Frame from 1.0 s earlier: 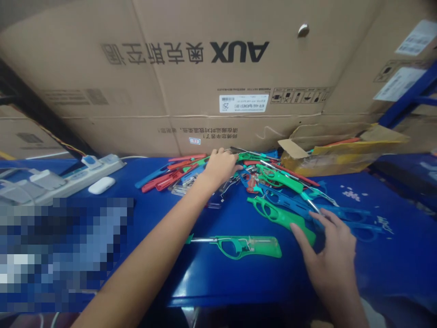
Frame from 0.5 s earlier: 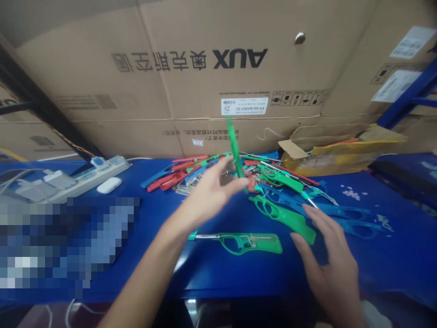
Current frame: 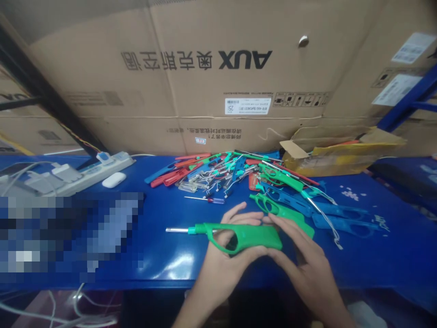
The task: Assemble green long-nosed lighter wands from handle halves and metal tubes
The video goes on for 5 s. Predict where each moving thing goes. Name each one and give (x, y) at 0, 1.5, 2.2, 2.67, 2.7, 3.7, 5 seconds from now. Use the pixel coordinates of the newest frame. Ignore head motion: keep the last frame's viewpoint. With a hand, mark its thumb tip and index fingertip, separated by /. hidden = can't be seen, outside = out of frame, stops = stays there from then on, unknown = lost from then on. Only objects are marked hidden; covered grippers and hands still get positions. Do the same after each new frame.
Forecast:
green handle half: (244, 237) (250, 237) (249, 236) (250, 237) (250, 237) (252, 232) (253, 201)
left hand: (271, 247)/(266, 227) (217, 233)/(225, 229) (219, 235)/(226, 229) (219, 234)/(229, 227) (219, 234)/(229, 227) (217, 234)/(221, 213) (215, 210)/(215, 192)
right hand: (267, 247)/(267, 222) (268, 248)/(261, 232) (270, 244)/(263, 231) (269, 245)/(263, 231) (269, 245)/(263, 232) (274, 242)/(270, 228) (275, 173)/(273, 167)

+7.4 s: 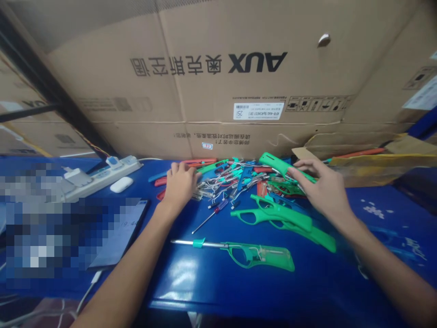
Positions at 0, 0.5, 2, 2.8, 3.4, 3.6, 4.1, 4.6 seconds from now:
green handle half: (262, 215) (262, 215) (262, 215) (262, 215) (262, 215) (262, 223) (256, 207) (255, 212)
green handle half: (283, 213) (283, 213) (283, 213) (283, 213) (288, 241) (286, 225) (277, 200) (273, 193)
green handle half: (305, 232) (305, 232) (305, 232) (305, 232) (305, 232) (322, 248) (311, 236) (311, 236)
green handle half: (285, 169) (300, 163) (322, 155) (290, 179) (283, 173) stops
green handle half: (208, 168) (208, 166) (219, 160) (214, 184) stops
left hand: (198, 172)/(196, 172) (199, 174)/(202, 168) (210, 167)/(213, 158) (204, 185)/(203, 185) (206, 184)/(203, 180) (204, 182)/(202, 179) (207, 180)/(206, 180) (216, 182)/(214, 184)
right hand: (290, 170)/(294, 169) (297, 167)/(306, 159) (324, 162)/(330, 152) (299, 168)/(301, 152) (285, 256)/(272, 225) (283, 240)/(274, 219) (276, 204)/(273, 197) (277, 202)/(273, 191)

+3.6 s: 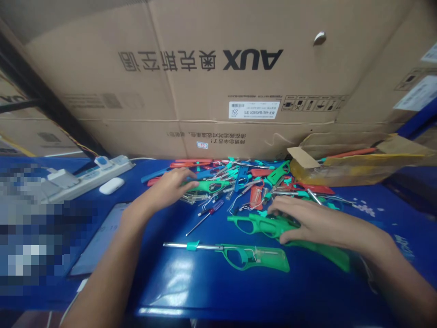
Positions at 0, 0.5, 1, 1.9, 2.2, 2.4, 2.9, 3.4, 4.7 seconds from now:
green handle half: (257, 224) (252, 207) (251, 212) stops
green handle half: (281, 225) (273, 200) (269, 193) (253, 255) (252, 255) (252, 254) (252, 254) (253, 253) (247, 254)
green handle half: (318, 249) (306, 235) stops
left hand: (199, 183)/(197, 180) (202, 181)/(201, 181) (211, 183)/(209, 185) (216, 250)/(225, 240) (218, 250)/(226, 243) (219, 250)/(227, 243) (219, 251)/(227, 245) (221, 251)/(228, 244) (195, 280)/(178, 274)
right hand: (278, 241)/(270, 219) (272, 204)/(268, 197) (273, 203)/(268, 191) (259, 266)/(250, 249) (259, 268)/(249, 253) (259, 266)/(250, 253) (261, 267)/(250, 251) (261, 265)/(251, 251) (271, 266)/(258, 251)

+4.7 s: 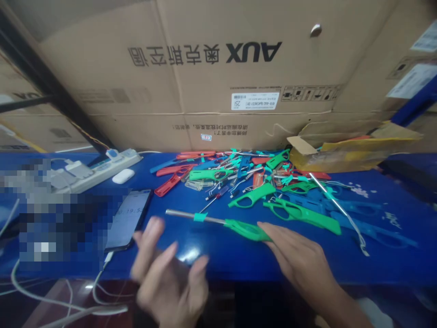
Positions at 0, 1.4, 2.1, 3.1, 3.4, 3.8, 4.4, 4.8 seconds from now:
green handle half with metal tube and mechanism: (246, 231) (264, 263) (271, 266) (285, 274) (290, 280) (220, 233) (231, 225) (231, 224)
green handle half: (251, 231) (267, 269) (268, 271) (281, 279) (285, 285) (225, 241) (237, 233) (237, 232)
left hand: (210, 240)/(199, 229) (287, 270)/(292, 273) (278, 275)/(282, 262) (295, 288)/(289, 251) (295, 290)/(289, 258) (219, 216)/(235, 210) (235, 211)/(241, 217) (238, 212)/(242, 216)
right hand: (273, 236)/(261, 225) (367, 204)/(335, 191) (280, 246)/(268, 240) (291, 266)/(270, 249) (311, 273)/(294, 249) (433, 236)/outside unknown

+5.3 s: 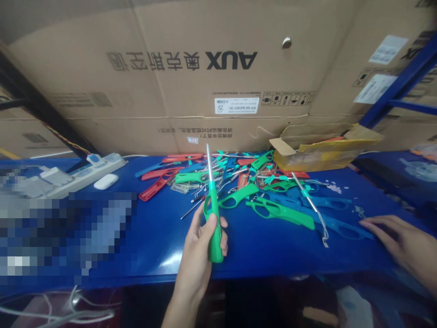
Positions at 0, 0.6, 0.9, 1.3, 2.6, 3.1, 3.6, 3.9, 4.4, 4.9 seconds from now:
green handle half with metal tube and mechanism: (214, 221) (198, 223) (199, 225) (198, 224) (190, 223) (186, 224) (173, 213) (165, 214) (170, 211) (213, 207)
green handle half: (217, 229) (201, 231) (202, 232) (201, 232) (194, 230) (190, 231) (177, 216) (169, 219) (174, 216) (216, 212)
small screwdriver with purple and red handle: (197, 205) (197, 205) (197, 205) (197, 205) (197, 205) (197, 205) (197, 205) (197, 205) (204, 191) (280, 244)
left hand: (219, 212)/(214, 201) (211, 215)/(204, 216) (207, 210)/(209, 202) (211, 222)/(208, 208) (196, 215)/(198, 204) (191, 216)/(194, 206) (181, 213)/(190, 204) (168, 212)/(182, 206) (176, 211)/(190, 208) (214, 206)/(228, 207)
right hand: (366, 224)/(360, 225) (372, 221)/(373, 220) (323, 210)/(327, 204) (228, 237)/(219, 239) (209, 256)/(198, 245) (205, 260)/(197, 250) (200, 257)/(188, 242) (210, 212)/(202, 202) (216, 195)/(216, 193) (299, 231)/(300, 235)

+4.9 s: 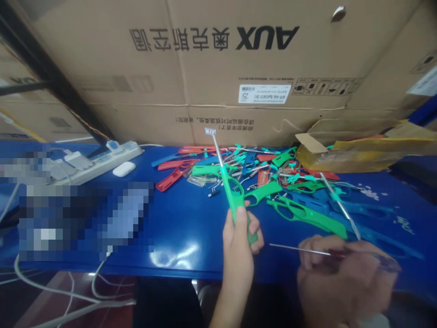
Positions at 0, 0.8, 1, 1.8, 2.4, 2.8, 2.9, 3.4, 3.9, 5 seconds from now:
small screwdriver with purple and red handle: (335, 255) (308, 237) (301, 235) (298, 231) (299, 230) (297, 235) (295, 230) (295, 228) (295, 228) (294, 223)
left hand: (239, 201)/(251, 204) (247, 199)/(254, 205) (248, 200)/(251, 204) (247, 202)/(253, 213) (249, 203)/(254, 216) (246, 204)/(249, 216) stops
right hand: (350, 239)/(347, 244) (309, 230)/(310, 232) (300, 236)/(301, 230) (304, 233)/(307, 213) (306, 221)/(319, 205) (311, 230)/(313, 213) (321, 231)/(312, 207) (309, 226)/(317, 204) (319, 225)/(319, 200) (321, 219)/(314, 202)

